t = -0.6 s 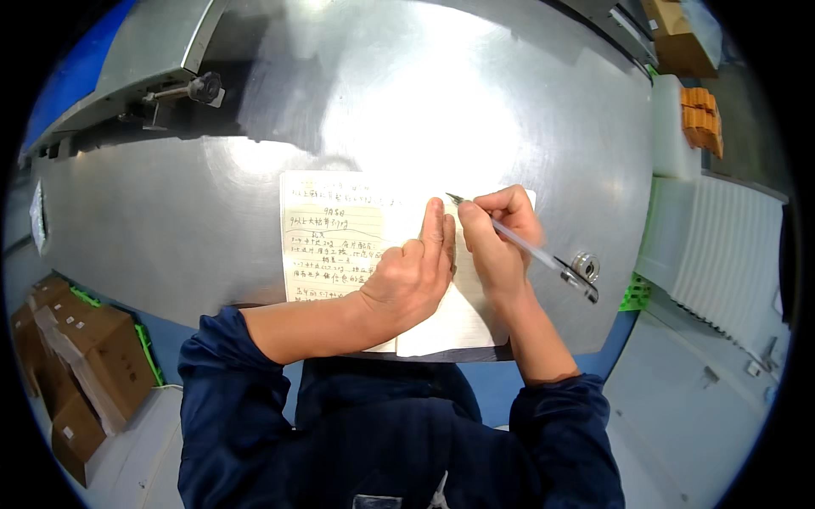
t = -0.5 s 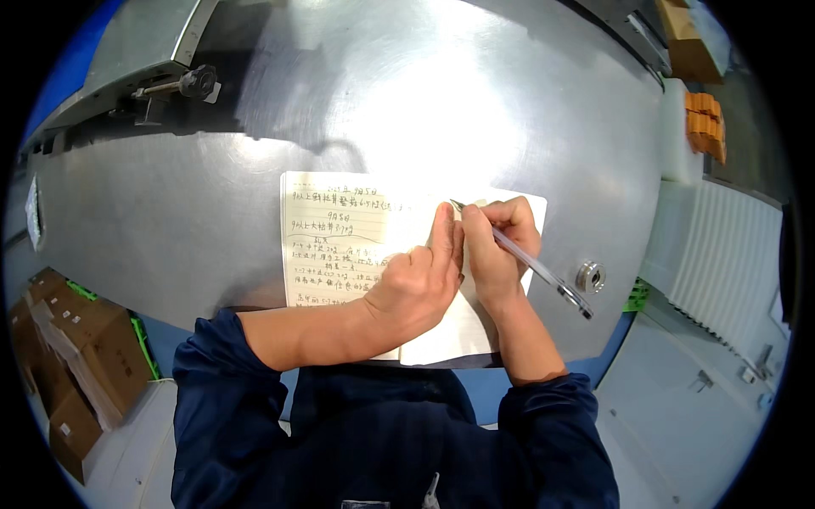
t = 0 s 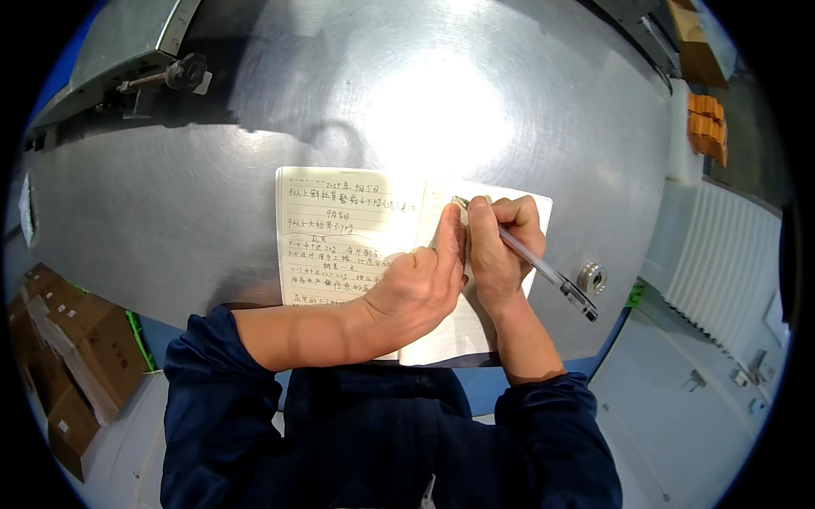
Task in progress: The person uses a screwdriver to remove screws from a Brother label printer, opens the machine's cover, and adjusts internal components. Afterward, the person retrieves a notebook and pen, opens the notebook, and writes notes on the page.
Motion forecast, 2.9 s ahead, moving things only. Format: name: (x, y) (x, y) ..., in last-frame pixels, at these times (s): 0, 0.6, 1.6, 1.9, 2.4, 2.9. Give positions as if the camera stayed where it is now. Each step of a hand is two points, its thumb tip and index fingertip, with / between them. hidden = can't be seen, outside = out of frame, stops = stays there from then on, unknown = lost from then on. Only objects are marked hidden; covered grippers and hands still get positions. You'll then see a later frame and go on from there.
left hand: (451, 268)/(439, 241) (452, 268)/(443, 237) (451, 269)/(442, 241) (449, 269)/(444, 239) (444, 269)/(448, 234) (438, 271)/(456, 233)

